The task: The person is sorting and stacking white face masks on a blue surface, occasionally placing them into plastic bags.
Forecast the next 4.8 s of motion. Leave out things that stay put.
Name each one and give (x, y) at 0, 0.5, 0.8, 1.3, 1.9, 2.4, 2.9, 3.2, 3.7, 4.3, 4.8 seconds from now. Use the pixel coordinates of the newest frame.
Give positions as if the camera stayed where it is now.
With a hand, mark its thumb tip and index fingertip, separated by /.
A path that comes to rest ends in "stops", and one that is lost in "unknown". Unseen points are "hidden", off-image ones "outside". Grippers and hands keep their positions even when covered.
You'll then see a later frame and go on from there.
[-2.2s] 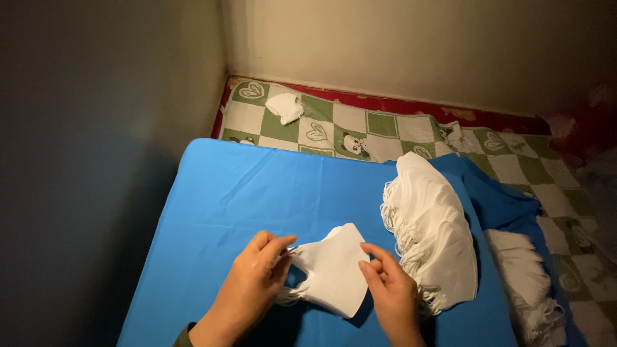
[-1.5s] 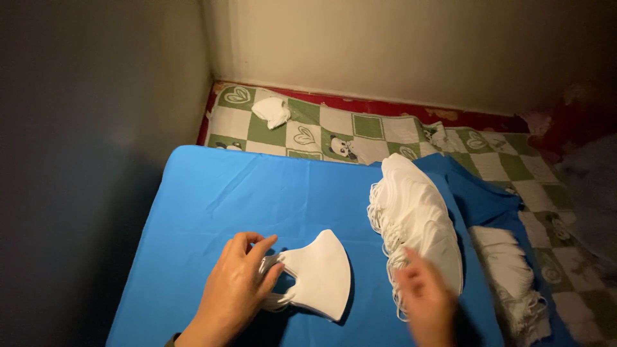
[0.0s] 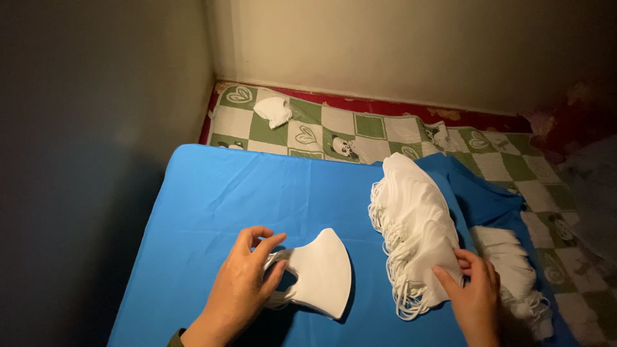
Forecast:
white face mask: (435, 269) (440, 273) (439, 292) (333, 272) (318, 275) (318, 275) (322, 273) (322, 273) (322, 273) (322, 273) hidden
white face mask: hidden hidden hidden hidden hidden hidden (439, 272) (440, 273) (440, 269) (435, 310) (333, 273)
left hand: (282, 268)/(282, 238) (282, 269)/(283, 239) (298, 282)/(299, 246) (287, 274)/(299, 244) (272, 280)/(287, 255) (273, 278)/(280, 246) (280, 264)/(277, 235) (281, 265)/(278, 236) (281, 266)/(279, 237) (301, 287)/(303, 247) (286, 270)/(292, 245)
right hand: (436, 273)/(459, 255) (451, 278)/(467, 266) (469, 309)/(462, 290) (363, 277)/(370, 240) (346, 278)/(344, 252) (350, 279)/(344, 256) (451, 277)/(464, 255) (442, 274)/(460, 253) (441, 274)/(465, 258) (464, 327)/(444, 304) (359, 284)/(374, 242)

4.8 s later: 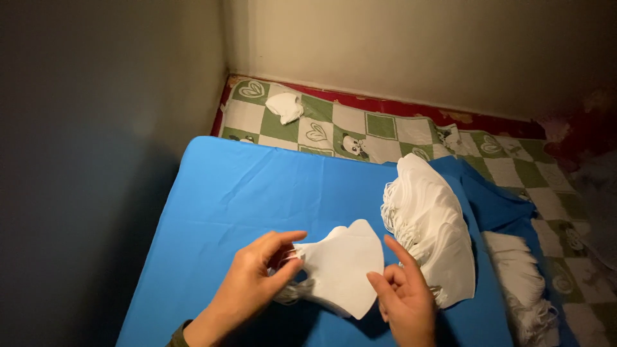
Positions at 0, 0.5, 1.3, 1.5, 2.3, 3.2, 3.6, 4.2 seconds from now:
white face mask: (345, 269) (331, 271) (334, 270) (334, 270) (334, 270) hidden hidden hidden
white face mask: hidden hidden (450, 269) (450, 266) (455, 295) (336, 267) (331, 269) (339, 268)
left hand: (299, 264)/(306, 239) (285, 269)/(294, 246) (294, 264)/(289, 235) (294, 264)/(289, 236) (313, 275)/(311, 237) (284, 267)/(292, 241) (276, 269)/(289, 248) (293, 264)/(285, 232)
right hand: (370, 281)/(386, 240) (355, 278)/(357, 255) (457, 272)/(475, 251) (451, 271)/(471, 252) (478, 311)/(481, 294) (361, 269)/(361, 247) (356, 270)/(351, 253) (448, 270)/(458, 247)

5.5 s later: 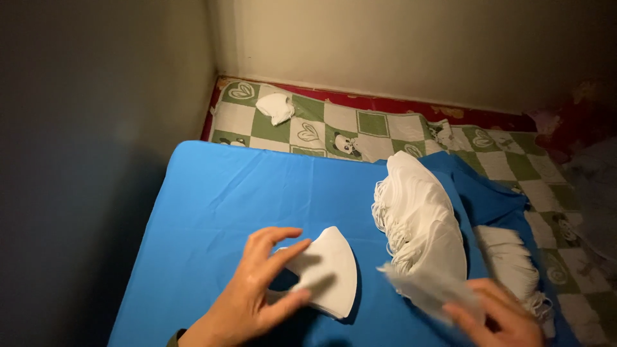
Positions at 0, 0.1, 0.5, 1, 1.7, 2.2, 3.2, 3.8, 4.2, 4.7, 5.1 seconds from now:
white face mask: (436, 291) (408, 307) (335, 276) (324, 272) (320, 273) (324, 272) (324, 272) hidden hidden hidden hidden
white face mask: hidden hidden hidden hidden hidden (438, 261) (435, 264) (339, 274) (324, 272) (321, 273) (327, 269)
left hand: (309, 294)/(311, 244) (315, 320)/(319, 244) (288, 278)/(302, 244) (278, 268)/(286, 245) (269, 275)/(281, 252) (283, 268)/(273, 232) (290, 271)/(284, 232) (289, 275)/(296, 239) (276, 272)/(285, 248) (273, 276)/(282, 250) (285, 272)/(282, 245)
right hand: (452, 319)/(449, 304) (428, 324)/(422, 311) (363, 286)/(362, 260) (350, 282)/(351, 249) (346, 284)/(344, 260) (445, 272)/(458, 250) (460, 287)/(463, 279) (374, 277)/(374, 255) (352, 275)/(352, 249) (349, 276)/(343, 257) (441, 263)/(455, 241)

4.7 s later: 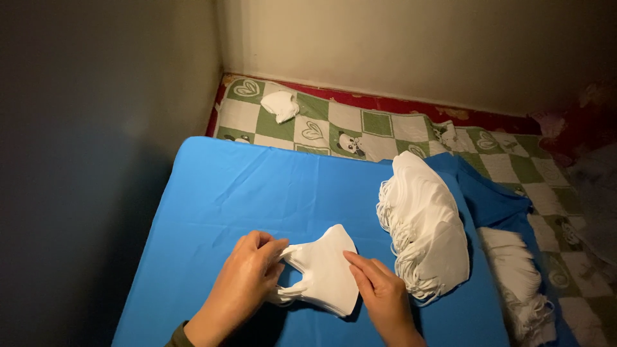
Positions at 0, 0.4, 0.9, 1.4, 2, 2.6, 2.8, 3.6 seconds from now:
white face mask: hidden (442, 249) (447, 252) (414, 315) (333, 264) (333, 263) hidden hidden
left hand: (277, 271)/(287, 246) (289, 267)/(286, 241) (293, 264)/(286, 239) (315, 304)/(311, 229) (289, 259)/(292, 237) (313, 255)/(301, 234) (319, 266)/(307, 239) (317, 282)/(322, 254)
right hand: (353, 272)/(347, 254) (445, 260)/(460, 239) (450, 263)/(471, 253) (457, 333)/(459, 309) (359, 276)/(364, 247) (343, 283)/(366, 249) (343, 284)/(363, 250) (335, 317)/(358, 254)

